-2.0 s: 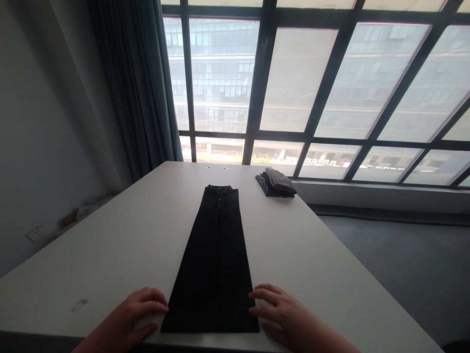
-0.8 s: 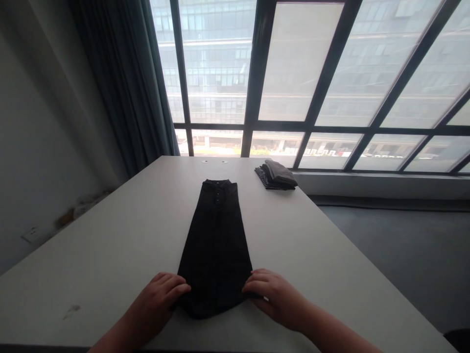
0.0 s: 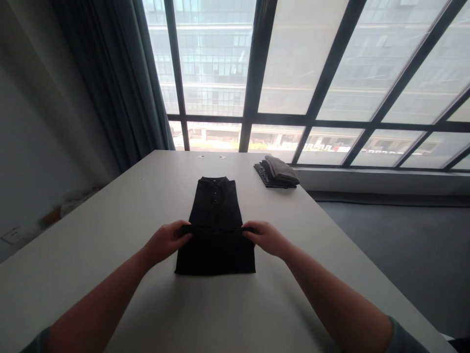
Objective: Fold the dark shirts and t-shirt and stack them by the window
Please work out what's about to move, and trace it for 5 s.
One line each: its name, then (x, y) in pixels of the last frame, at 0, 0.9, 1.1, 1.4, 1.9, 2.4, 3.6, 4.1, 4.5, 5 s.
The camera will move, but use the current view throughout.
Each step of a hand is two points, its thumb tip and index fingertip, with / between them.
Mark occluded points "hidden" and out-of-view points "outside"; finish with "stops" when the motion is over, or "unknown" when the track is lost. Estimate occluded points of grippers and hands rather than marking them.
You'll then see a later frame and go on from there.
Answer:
black collared shirt: (216, 228) (216, 228) (216, 228) (216, 228) (217, 228) (222, 251) (222, 255) (222, 247) stops
left hand: (191, 235)/(192, 232) (190, 230)/(190, 225) (190, 230)/(192, 226) (198, 235)/(202, 231) (209, 237)/(208, 224) (214, 264)/(214, 244) (207, 191)/(202, 185) (209, 188)/(206, 185) (209, 187)/(206, 184) (207, 194)/(206, 190)
right hand: (244, 233)/(241, 234) (243, 231)/(239, 232) (243, 228)/(240, 221) (241, 231)/(236, 224) (226, 235)/(229, 220) (234, 261)/(237, 239) (239, 193)/(236, 189) (239, 189)/(240, 181) (236, 192)/(235, 183) (242, 194)/(237, 187)

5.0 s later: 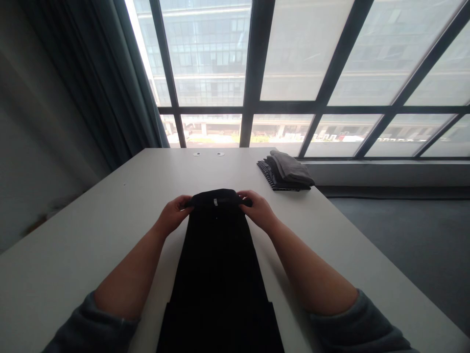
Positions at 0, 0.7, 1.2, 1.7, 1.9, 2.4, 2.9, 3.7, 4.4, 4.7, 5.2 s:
black collared shirt: (219, 273) (219, 288) (219, 289) (220, 289) (220, 288) (219, 287) (219, 291) (219, 290) (219, 292) (220, 293) (220, 287)
left hand: (197, 207)/(196, 201) (187, 237)/(194, 236) (187, 240)/(192, 239) (204, 229)/(202, 215) (206, 237)/(203, 220) (202, 256)/(207, 242) (199, 252)/(210, 234) (185, 250)/(203, 235) (182, 248)/(196, 246) (194, 233)/(203, 230) (217, 242)/(217, 222)
right hand: (242, 205)/(236, 195) (253, 233)/(242, 233) (252, 237)/(243, 235) (247, 227)/(249, 229) (247, 232)/(249, 231) (249, 234)/(247, 235) (247, 251)/(229, 238) (239, 250)/(228, 236) (238, 255)/(230, 248) (234, 229)/(227, 222) (220, 239)/(225, 218)

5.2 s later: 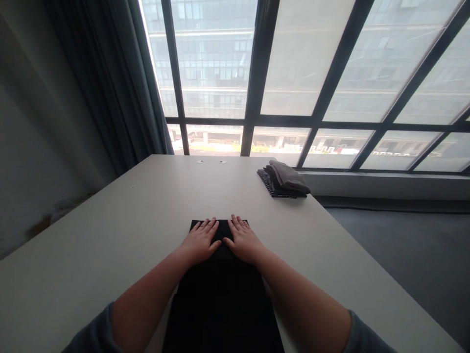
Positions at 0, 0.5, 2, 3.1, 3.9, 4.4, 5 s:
black collared shirt: (222, 284) (222, 286) (222, 282) (224, 341) (225, 345) (225, 316) (233, 275)
left hand: (220, 242)/(220, 224) (203, 244)/(200, 228) (199, 239)/(202, 228) (184, 308)/(185, 296) outside outside/(228, 317) (227, 272)/(229, 261)
right hand: (223, 239)/(227, 221) (230, 241)/(239, 222) (243, 239)/(239, 227) (260, 306)/(255, 294) outside/(239, 339) outside/(228, 306) (252, 269)/(243, 251)

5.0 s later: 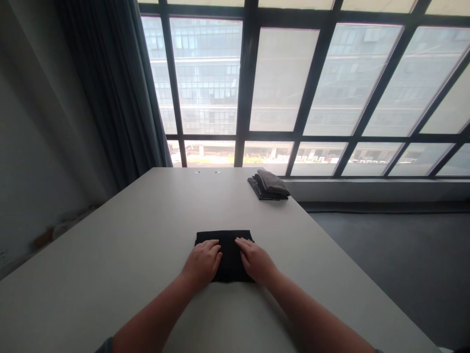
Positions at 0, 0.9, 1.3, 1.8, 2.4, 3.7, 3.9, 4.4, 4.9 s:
left hand: (221, 252)/(223, 247) (204, 248)/(195, 236) (200, 240)/(194, 228) (202, 240)/(198, 225) (205, 244)/(201, 232) (195, 231)/(190, 226) (194, 231)/(188, 224) (193, 231)/(191, 227) (206, 246)/(208, 238)
right hand: (240, 250)/(233, 239) (240, 248)/(251, 235) (243, 248)/(251, 239) (246, 245)/(247, 237) (245, 243)/(251, 233) (244, 258)/(237, 242) (246, 257)/(238, 245) (246, 251)/(238, 243) (247, 247)/(239, 241)

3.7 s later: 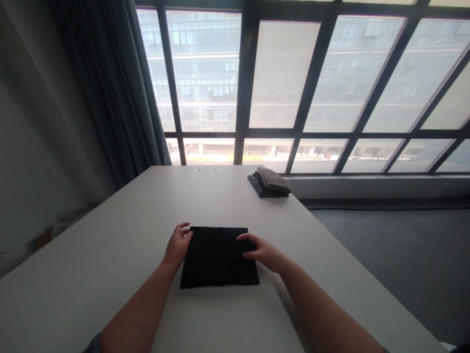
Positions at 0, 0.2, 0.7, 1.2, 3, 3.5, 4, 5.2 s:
black collared shirt: (220, 257) (220, 256) (221, 256) (224, 254) (240, 187) (262, 155) (264, 175) (274, 176)
left hand: (195, 230)/(190, 225) (194, 230)/(187, 223) (193, 230)/(191, 226) (207, 246)/(208, 237) (201, 248)/(203, 237) (200, 248)/(205, 238) (200, 247)/(204, 239) (218, 280)/(222, 258)
right hand: (245, 257)/(238, 240) (247, 256)/(239, 244) (247, 250)/(238, 242) (248, 245)/(240, 239) (253, 178)/(244, 174) (268, 160)/(272, 154) (272, 182)/(279, 177) (238, 276)/(234, 251)

